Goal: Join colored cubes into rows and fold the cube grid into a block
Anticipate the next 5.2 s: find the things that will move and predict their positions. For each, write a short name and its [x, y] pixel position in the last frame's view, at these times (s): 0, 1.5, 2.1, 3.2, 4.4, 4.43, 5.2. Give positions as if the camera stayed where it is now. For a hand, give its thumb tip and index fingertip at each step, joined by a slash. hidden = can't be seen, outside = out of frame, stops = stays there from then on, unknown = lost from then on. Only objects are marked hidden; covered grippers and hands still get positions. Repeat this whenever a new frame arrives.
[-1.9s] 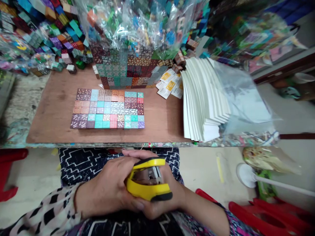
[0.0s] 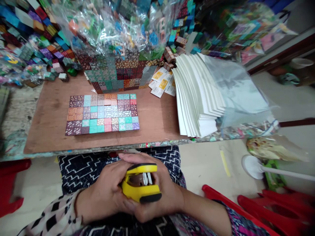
yellow and black stapler: [141, 183] [143, 186] [138, 184] [131, 170] [139, 174] [139, 174] [139, 177]
left hand: [143, 203]/[143, 171] [141, 196]/[144, 169] [145, 208]/[144, 169] [137, 204]/[142, 164] [141, 200]/[143, 162] stops
right hand: [126, 205]/[123, 159] [128, 223]/[123, 157] [126, 232]/[123, 152] [146, 167]/[145, 140] [149, 161]/[146, 149] stops

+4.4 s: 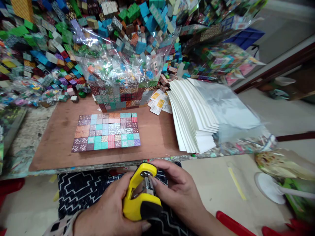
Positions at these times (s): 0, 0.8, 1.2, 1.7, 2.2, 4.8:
left hand: [144, 224]/[145, 180] [145, 225]/[145, 179] [141, 215]/[136, 172] [141, 215]/[133, 173] [142, 207]/[139, 170] [53, 102]/[56, 101]
right hand: [151, 178]/[148, 166] [151, 180]/[148, 166] [141, 221]/[136, 164] [133, 232]/[125, 172] [136, 223]/[128, 166] unknown

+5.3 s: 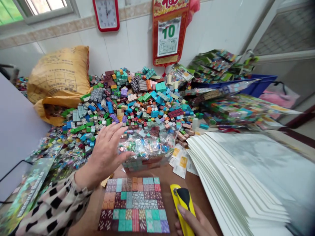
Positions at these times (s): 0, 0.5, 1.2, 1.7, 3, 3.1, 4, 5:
yellow and black stapler: hidden [187, 210] [182, 210] [187, 216] [187, 216] [187, 216] [188, 225] [194, 229]
left hand: [132, 150]/[128, 128] [141, 144]/[135, 124] [140, 139]/[132, 133] [138, 136]/[133, 138] [142, 138]/[141, 141] [142, 137]/[141, 140] unknown

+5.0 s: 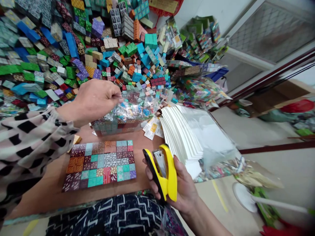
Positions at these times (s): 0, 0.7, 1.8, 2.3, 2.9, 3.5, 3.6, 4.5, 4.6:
yellow and black stapler: [162, 173] [168, 177] [166, 183] [164, 189] [155, 184] [153, 179] [153, 180] [153, 176] [154, 175]
right hand: [173, 155]/[150, 162] [184, 167]/[152, 167] [184, 189]/[152, 178] [170, 177]/[151, 181] [159, 211]/[147, 169] [154, 199]/[148, 162] [155, 197]/[148, 164] [152, 190]/[150, 163] [152, 189]/[151, 162]

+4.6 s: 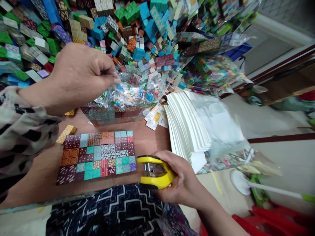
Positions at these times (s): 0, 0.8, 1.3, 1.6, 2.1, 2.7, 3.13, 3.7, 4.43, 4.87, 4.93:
yellow and black stapler: [156, 172] [157, 171] [157, 168] [162, 163] [177, 137] [151, 73] [138, 74] [129, 69] [123, 76] stops
clear plastic bag of cubes and small toys: [124, 99] [125, 99] [125, 99] [126, 98] [125, 97] [116, 95] [113, 97] [108, 96] [105, 100] [103, 98] [103, 99]
left hand: [116, 78]/[111, 77] [116, 78]/[112, 76] [117, 78]/[113, 77] [116, 78]/[112, 80] [112, 75]/[112, 84] [114, 72]/[111, 81] [112, 72]/[109, 83] [106, 65]/[106, 79] [102, 68]/[104, 81] [103, 63]/[104, 78] [103, 67]/[102, 78]
right hand: [153, 185]/[152, 158] [152, 187]/[152, 160] [150, 183]/[152, 156] [159, 176]/[156, 148] [178, 150]/[170, 118] [158, 93]/[148, 51] [152, 91]/[139, 56] [146, 80]/[135, 54] [137, 76]/[129, 67] [135, 79]/[127, 64] [133, 79]/[126, 63]

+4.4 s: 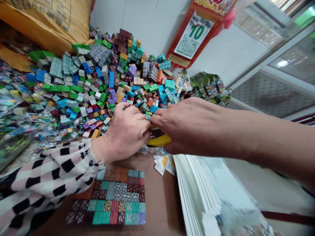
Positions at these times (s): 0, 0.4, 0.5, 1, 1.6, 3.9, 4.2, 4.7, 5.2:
yellow and black stapler: [160, 136] [157, 134] [157, 133] [156, 132] [159, 133] [157, 135] [161, 135] [198, 143] [217, 177]
clear plastic bag of cubes and small toys: [144, 147] [141, 144] [141, 145] [143, 146] [146, 143] [150, 147] [147, 141] [149, 142] [151, 143]
left hand: [149, 128]/[145, 133] [149, 125]/[145, 131] [148, 127]/[144, 131] [153, 144]/[142, 134] [154, 144]/[146, 133] [153, 142]/[158, 104] [148, 142]/[154, 105] [149, 132]/[146, 133] [151, 126]/[146, 133]
right hand: [170, 138]/[167, 133] [166, 138]/[162, 128] [165, 138]/[162, 127] [165, 136]/[160, 128] [168, 135]/[168, 126] [151, 112]/[164, 123] [166, 132]/[166, 129] [188, 154]/[206, 146] [197, 180]/[208, 163]

